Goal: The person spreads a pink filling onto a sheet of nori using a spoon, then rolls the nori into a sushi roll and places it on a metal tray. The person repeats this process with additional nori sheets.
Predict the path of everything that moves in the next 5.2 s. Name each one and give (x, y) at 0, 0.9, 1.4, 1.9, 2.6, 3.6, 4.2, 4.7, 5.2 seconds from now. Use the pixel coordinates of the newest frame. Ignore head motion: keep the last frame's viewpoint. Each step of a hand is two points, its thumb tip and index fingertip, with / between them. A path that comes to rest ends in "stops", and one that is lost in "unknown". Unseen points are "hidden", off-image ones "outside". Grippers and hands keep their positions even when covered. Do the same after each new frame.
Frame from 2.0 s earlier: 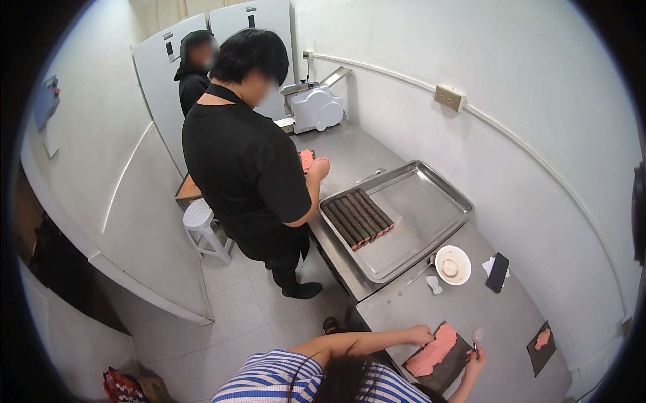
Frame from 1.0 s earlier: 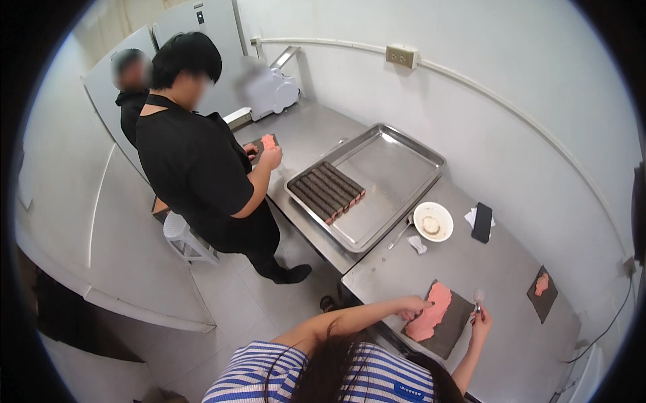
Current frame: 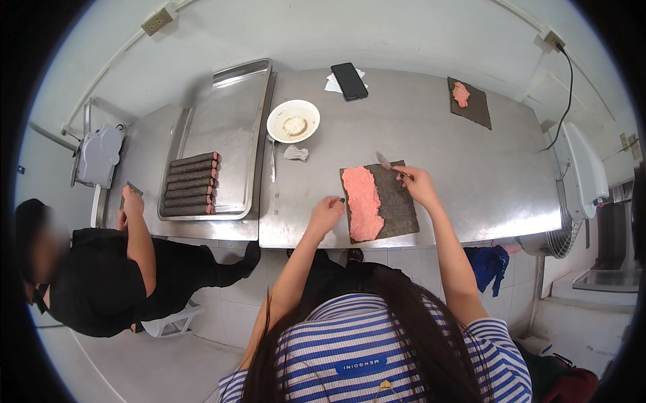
metal spoon: (386, 162) (359, 163) (377, 158) (394, 192) (374, 225) (395, 226) (371, 170) (374, 185) (377, 177)
left hand: (341, 202)/(338, 199) (334, 174)/(332, 166) (333, 174)/(334, 167) (333, 233)/(335, 218) (349, 234)/(346, 212) (345, 236)/(343, 211) (345, 237)/(342, 210) (342, 219)/(340, 192) (343, 222)/(341, 192)
right hand: (404, 178)/(393, 170) (371, 153)/(366, 158) (397, 150)/(386, 153) (414, 207)/(407, 200) (397, 244)/(391, 233) (418, 234)/(411, 226) (391, 178)/(386, 172) (401, 195)/(388, 190) (398, 186)/(389, 181)

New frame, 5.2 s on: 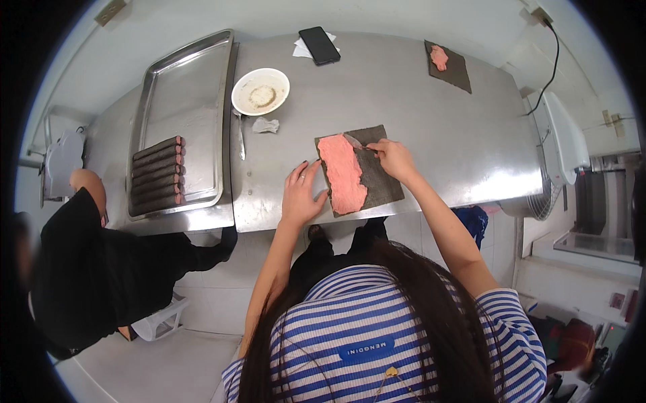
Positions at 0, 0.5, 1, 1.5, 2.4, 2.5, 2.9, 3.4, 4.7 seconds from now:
metal spoon: (355, 143) (365, 180) (374, 178) (373, 137) (348, 142) (339, 151) (351, 167) (351, 185) (366, 152)
left hand: (324, 193)/(319, 162) (324, 192)/(319, 162) (314, 195)/(316, 173) (327, 181)/(322, 166) (326, 177)/(324, 162) (326, 176)/(324, 161) (327, 185)/(329, 174) (328, 186)/(333, 179) (323, 177)/(326, 172)
right hand: (379, 152)/(369, 147) (389, 194)/(377, 186) (395, 198)/(385, 189) (389, 157)/(381, 147) (361, 164)/(359, 153) (357, 170)/(352, 159) (371, 190)/(363, 177) (372, 209)/(364, 197) (393, 168)/(379, 159)

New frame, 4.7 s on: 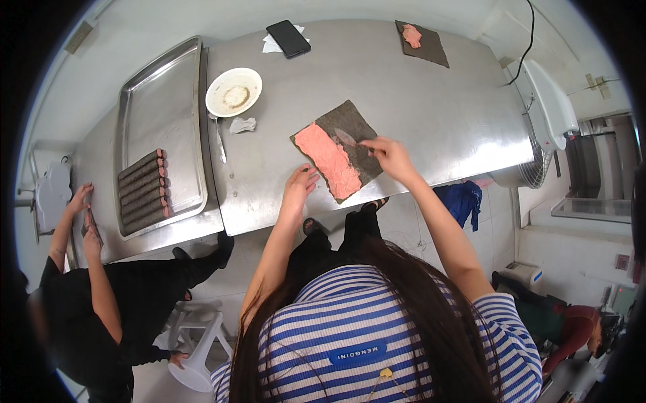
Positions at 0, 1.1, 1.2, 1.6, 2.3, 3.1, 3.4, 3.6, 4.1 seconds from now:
metal spoon: (347, 139) (364, 173) (367, 177) (363, 174) (359, 176) (330, 183) (327, 180) (338, 157) (337, 146)
left hand: (307, 170)/(309, 165) (320, 118)/(315, 105) (320, 119)/(315, 105) (304, 160)/(304, 140) (317, 182)/(315, 171) (312, 179)/(317, 174) (312, 180)/(317, 175) (310, 179)/(313, 173) (306, 175)/(306, 168)
right hand: (376, 151)/(361, 144) (391, 162)/(374, 166) (394, 165)/(377, 169) (393, 187)/(380, 177) (381, 201)/(372, 188) (363, 203)/(352, 187) (359, 194)/(348, 183) (365, 182)/(356, 170) (359, 167)/(349, 154)

